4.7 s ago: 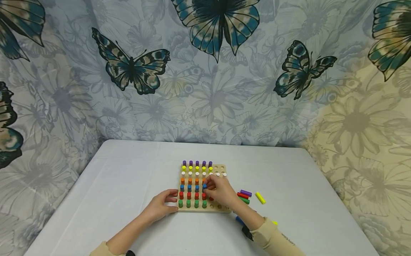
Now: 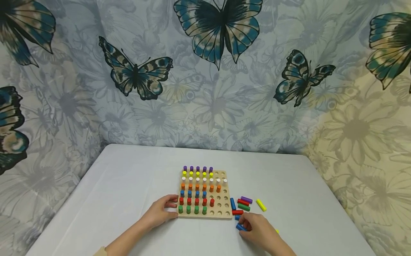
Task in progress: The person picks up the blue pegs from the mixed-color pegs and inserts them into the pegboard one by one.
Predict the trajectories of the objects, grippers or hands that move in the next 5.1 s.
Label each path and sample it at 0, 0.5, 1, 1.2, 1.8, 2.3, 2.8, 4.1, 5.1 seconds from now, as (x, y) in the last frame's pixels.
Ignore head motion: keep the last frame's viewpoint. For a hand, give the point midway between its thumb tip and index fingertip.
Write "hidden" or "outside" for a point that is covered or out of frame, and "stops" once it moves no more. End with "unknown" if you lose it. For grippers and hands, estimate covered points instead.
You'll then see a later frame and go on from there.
blue wooden peg: (241, 228) (240, 227) (237, 218) (237, 214) (232, 202) (227, 195) (223, 192) (214, 192) (213, 193)
right hand: (245, 231) (244, 230) (242, 221) (242, 216) (237, 205) (232, 198) (227, 195) (220, 194) (219, 194)

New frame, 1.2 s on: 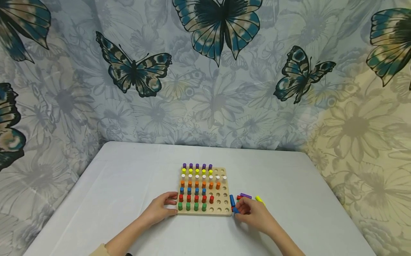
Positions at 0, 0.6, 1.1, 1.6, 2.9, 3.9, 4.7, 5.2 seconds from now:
blue wooden peg: (236, 211) (232, 199) (227, 192) (223, 189) (214, 190) stops
right hand: (241, 214) (236, 202) (231, 195) (227, 192) (219, 191) (219, 191) (217, 192) (222, 192)

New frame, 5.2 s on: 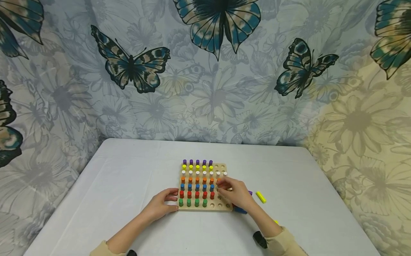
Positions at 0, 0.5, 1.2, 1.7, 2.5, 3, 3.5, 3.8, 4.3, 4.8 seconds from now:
blue wooden peg: (240, 210) (240, 210) (240, 210) (240, 210) (240, 213) (240, 213) (240, 213) (240, 213) (239, 210) (235, 199)
right hand: (223, 188) (232, 190) (242, 200) (245, 207) (243, 214) (242, 216) (242, 217) (242, 217) (242, 213) (241, 200)

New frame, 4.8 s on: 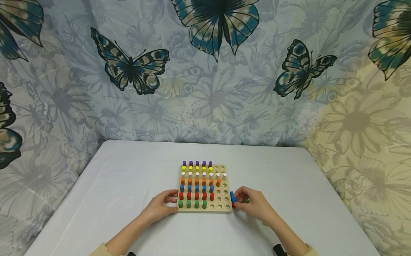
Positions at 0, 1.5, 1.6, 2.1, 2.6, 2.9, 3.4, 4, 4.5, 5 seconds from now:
blue wooden peg: (235, 200) (221, 188) stops
right hand: (240, 202) (227, 189) (227, 189) (225, 190) (226, 190) (229, 190) (235, 191) (238, 195) stops

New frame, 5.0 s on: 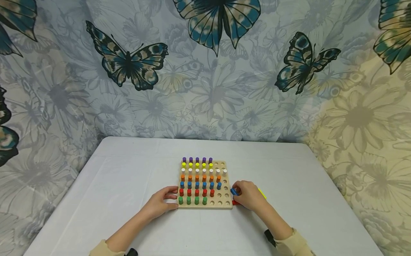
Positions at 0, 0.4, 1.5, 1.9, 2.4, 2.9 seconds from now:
blue wooden peg: (234, 192) (236, 192) (240, 187) (238, 183) (232, 184) (228, 185)
right hand: (239, 194) (241, 194) (245, 188) (243, 184) (238, 185) (234, 187)

